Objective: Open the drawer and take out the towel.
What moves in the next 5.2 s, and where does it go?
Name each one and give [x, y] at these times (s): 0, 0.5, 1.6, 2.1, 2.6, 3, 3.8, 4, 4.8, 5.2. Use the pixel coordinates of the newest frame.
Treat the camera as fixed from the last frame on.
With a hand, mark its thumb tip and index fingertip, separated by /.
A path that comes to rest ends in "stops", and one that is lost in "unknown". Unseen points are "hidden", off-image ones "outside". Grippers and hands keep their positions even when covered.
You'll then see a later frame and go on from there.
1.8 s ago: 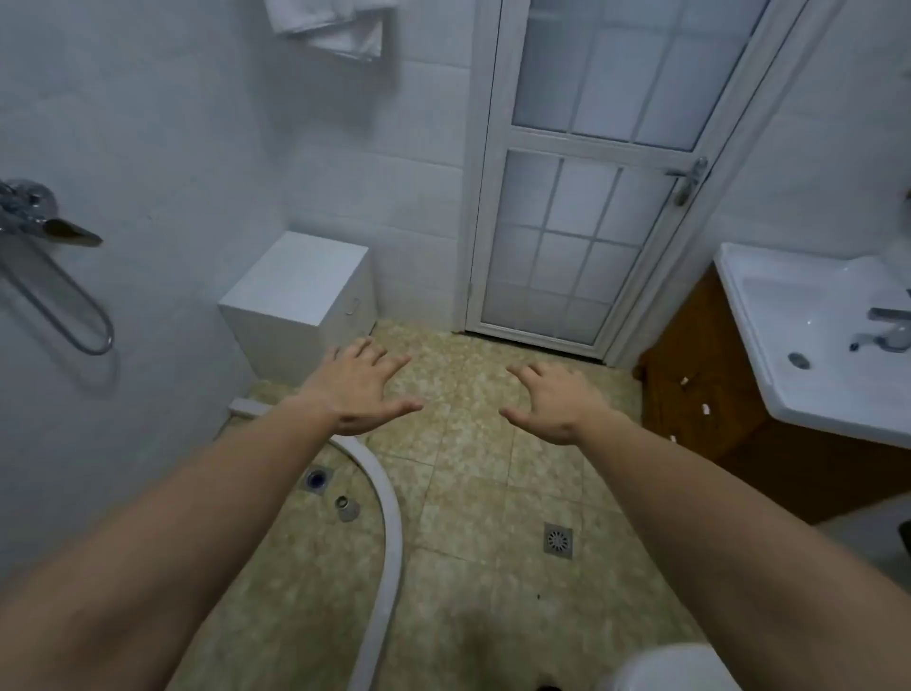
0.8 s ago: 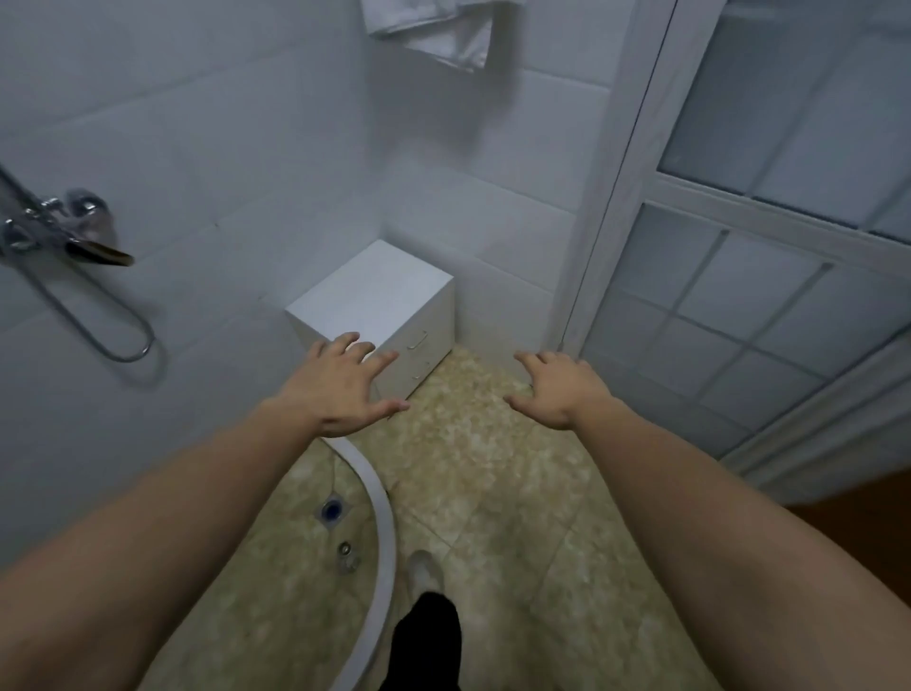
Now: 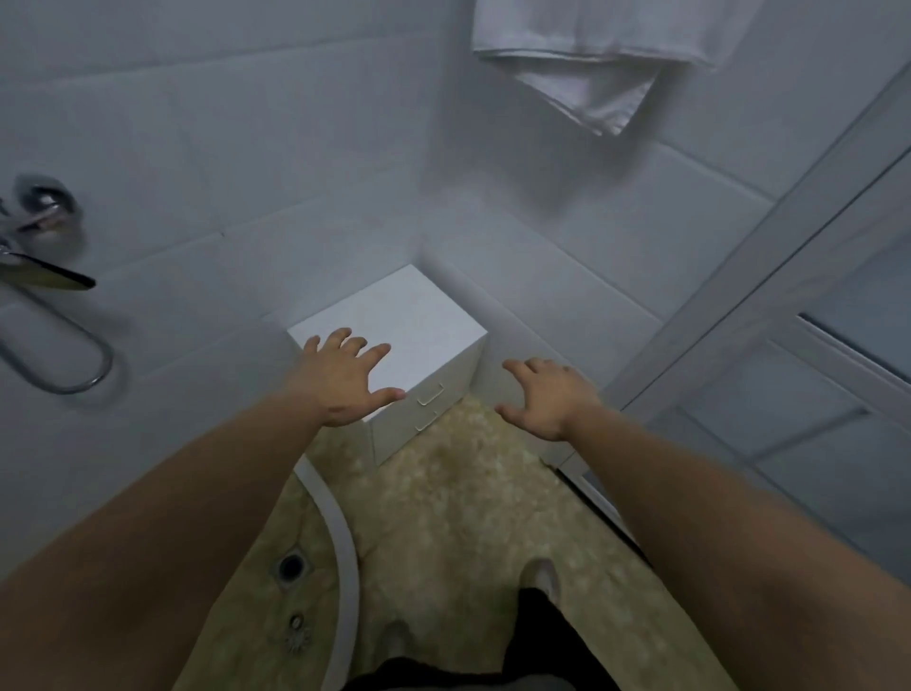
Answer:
white wooden drawer: [433, 388] [433, 388] [433, 388] [433, 387] [441, 393] [455, 404] stops
white hand towel: hidden hidden hidden hidden [437, 377] [437, 377] [437, 377] [439, 391] [447, 383] [413, 325]
crumpled white towel: hidden hidden hidden hidden hidden [426, 426] [426, 426] [450, 439] [454, 411] [414, 341]
left hand: [403, 386]/[385, 341] [434, 345]/[395, 322] [414, 372]/[392, 356] [408, 384]/[389, 366] [407, 384]/[390, 366] [409, 382]/[389, 368] [448, 431]/[421, 399] [444, 442]/[419, 403] [443, 419]/[438, 400] [394, 348]/[394, 325]
right hand: [497, 403]/[506, 361] [495, 337]/[485, 306] [434, 404]/[424, 387] [425, 419]/[421, 401] [439, 433]/[435, 416] [460, 453]/[454, 433] [452, 418]/[432, 385] [454, 427]/[432, 400] [460, 410]/[451, 395] [423, 335]/[415, 318]

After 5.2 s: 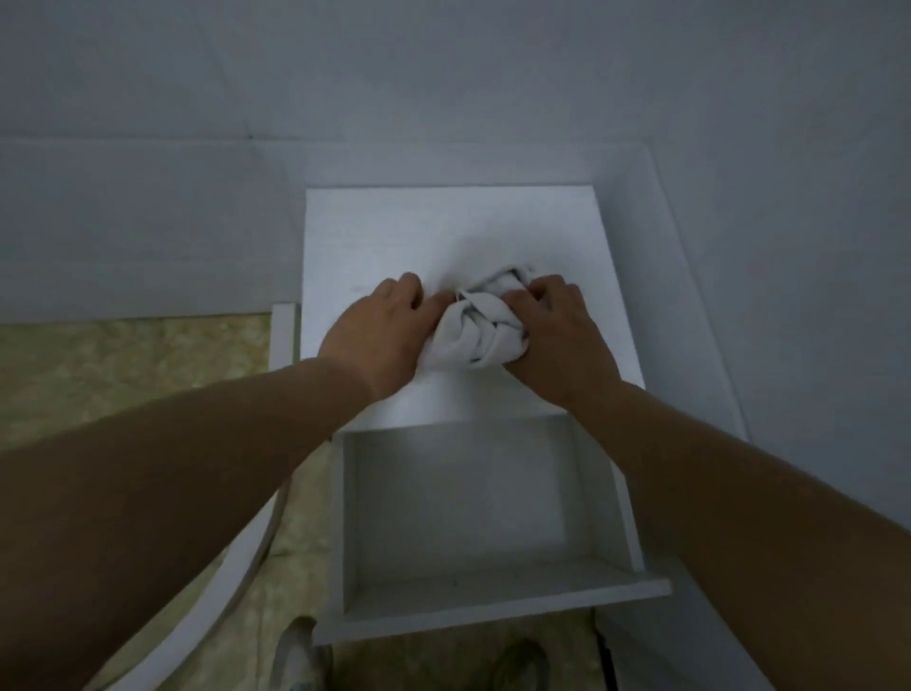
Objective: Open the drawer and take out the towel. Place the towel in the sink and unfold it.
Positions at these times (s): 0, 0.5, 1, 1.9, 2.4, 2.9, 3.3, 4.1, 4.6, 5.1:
white wooden drawer: [481, 534] [481, 534] [481, 534] [480, 533] [470, 495] [465, 470] [455, 442] [465, 439] stops
white hand towel: [478, 321] [466, 301] [466, 301] [466, 301] [466, 301] [466, 301] [466, 301] [466, 301] [466, 302] [507, 282]
crumpled white towel: [470, 349] [458, 347] [458, 347] [458, 347] [458, 347] [458, 347] [458, 347] [458, 347] [457, 331] [493, 323]
left hand: [416, 341]/[446, 290] [397, 368]/[417, 296] [436, 467]/[437, 397] [429, 440]/[419, 385] [405, 400]/[399, 352] [403, 400]/[397, 351] [404, 401]/[400, 352] [418, 344]/[390, 292] [449, 338]/[437, 292] [472, 335]/[464, 275]
right hand: [500, 348]/[506, 300] [491, 387]/[501, 315] [446, 602]/[445, 512] [451, 589]/[453, 492] [454, 529]/[467, 441] [452, 491]/[466, 402] [455, 455]/[468, 392] [462, 343]/[498, 269] [479, 337]/[489, 292] [544, 327]/[545, 268]

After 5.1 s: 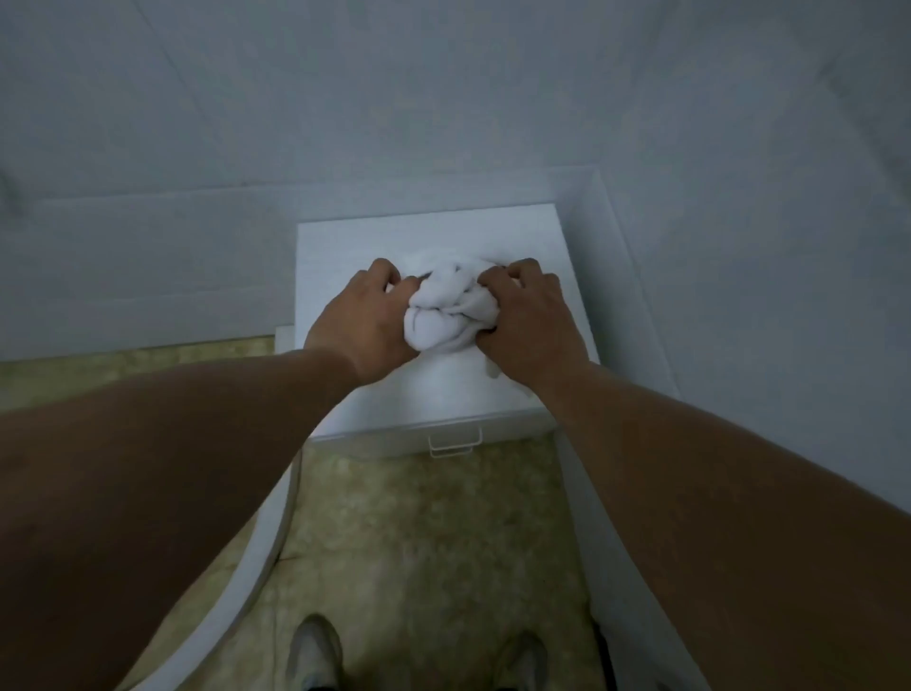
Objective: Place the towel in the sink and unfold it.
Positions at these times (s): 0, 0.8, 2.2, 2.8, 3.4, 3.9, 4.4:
white hand towel: [453, 296] outside hidden hidden hidden hidden hidden
crumpled white towel: [441, 331] outside hidden hidden hidden hidden hidden
left hand: [425, 342]/[417, 293] outside/[772, 532] unknown
right hand: [485, 331]/[484, 283] outside unknown

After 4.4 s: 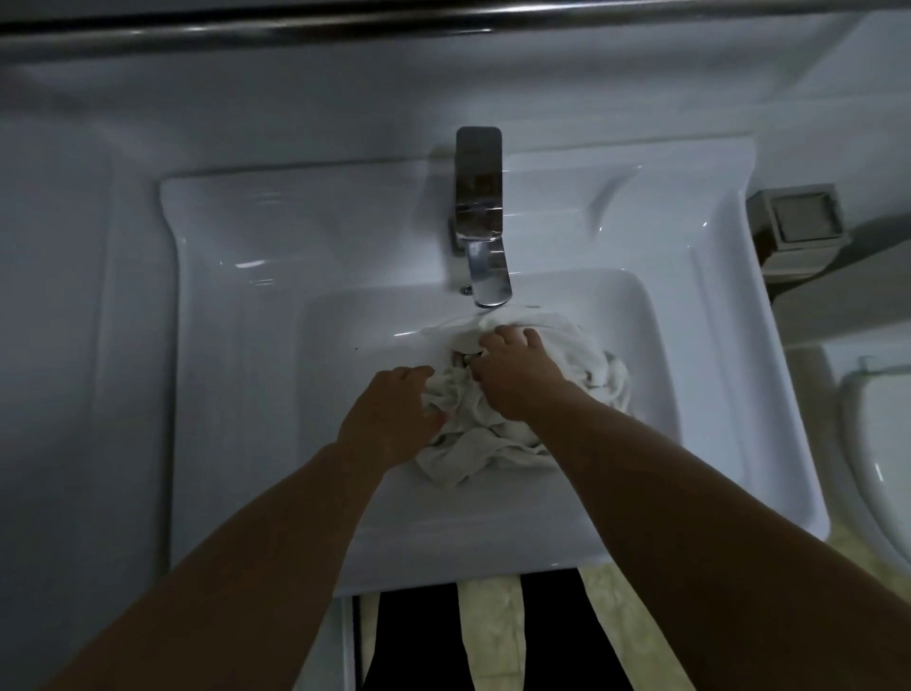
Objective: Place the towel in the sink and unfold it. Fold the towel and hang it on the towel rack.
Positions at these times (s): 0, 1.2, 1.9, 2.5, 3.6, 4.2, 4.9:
white hand towel: [520, 373] [613, 293] [603, 222] [468, 143] [412, 200] [493, 314] [505, 316]
crumpled white towel: [477, 439] [510, 446] stops
left hand: [446, 409]/[428, 362] [586, 35]/[564, 57] outside unknown
right hand: [488, 385]/[472, 363] [647, 73]/[658, 81] outside [542, 30]/[552, 53] [814, 28]/[817, 84] outside [569, 42]/outside

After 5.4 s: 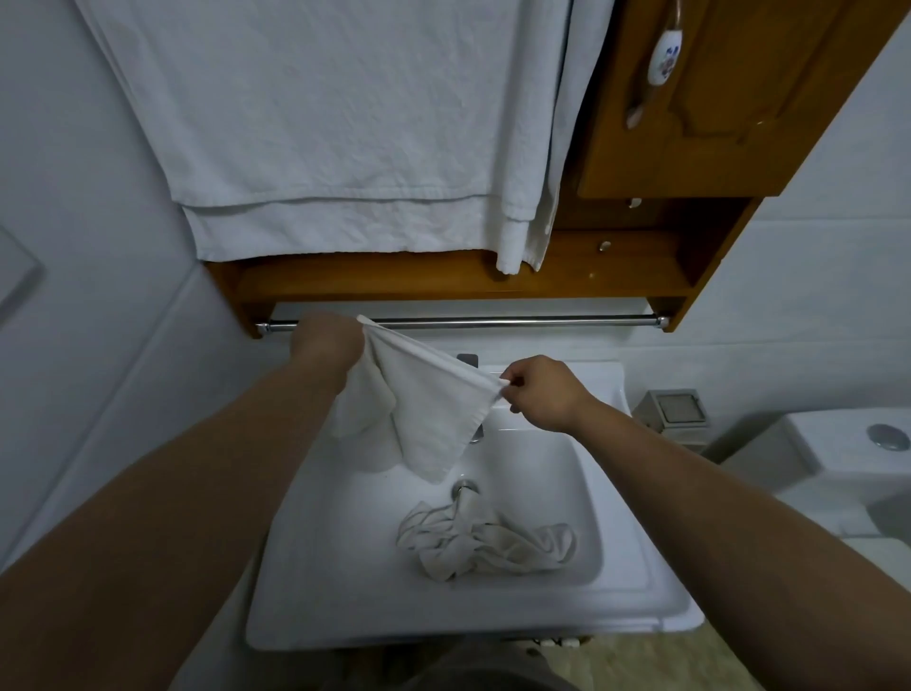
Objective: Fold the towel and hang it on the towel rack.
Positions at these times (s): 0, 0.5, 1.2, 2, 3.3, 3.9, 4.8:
white hand towel: [416, 402] [394, 391] [426, 389] [442, 396] [436, 412] [443, 437] [456, 425]
left hand: [354, 333]/[349, 324] [379, 306]/[383, 308] [400, 297]/[407, 298] [383, 305]/[386, 301] [397, 304]/[409, 304] [446, 370]/[462, 351] [452, 350]/[464, 348]
right hand: [507, 387]/[501, 398] [471, 351]/[471, 338] [467, 351]/[462, 351] [526, 331]/[496, 329] [431, 395]/[446, 405] [444, 348]/[449, 359] [462, 347]/[459, 356]

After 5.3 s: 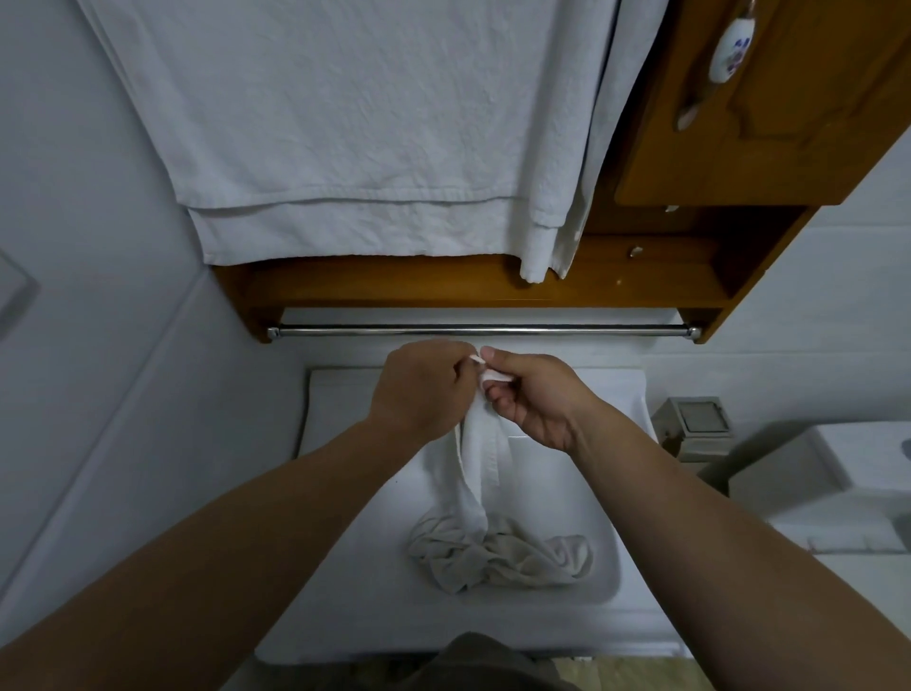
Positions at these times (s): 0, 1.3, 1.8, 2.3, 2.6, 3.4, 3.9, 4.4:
white hand towel: [480, 449] [490, 456] [480, 432] [508, 451] [493, 440] [472, 432] [495, 423] [450, 430]
left hand: [470, 354]/[470, 371] [470, 354]/[494, 352] [481, 346]/[498, 354] [485, 341]/[501, 357] [494, 332]/[496, 360] [465, 318]/[459, 329] [465, 318]/[478, 318] [483, 329]/[478, 322]
right hand: [480, 354]/[470, 366] [503, 346]/[486, 337] [495, 345]/[492, 358] [495, 342]/[500, 326] [493, 341]/[494, 340] [478, 353]/[485, 359] [484, 329]/[484, 337] [483, 337]/[481, 345]

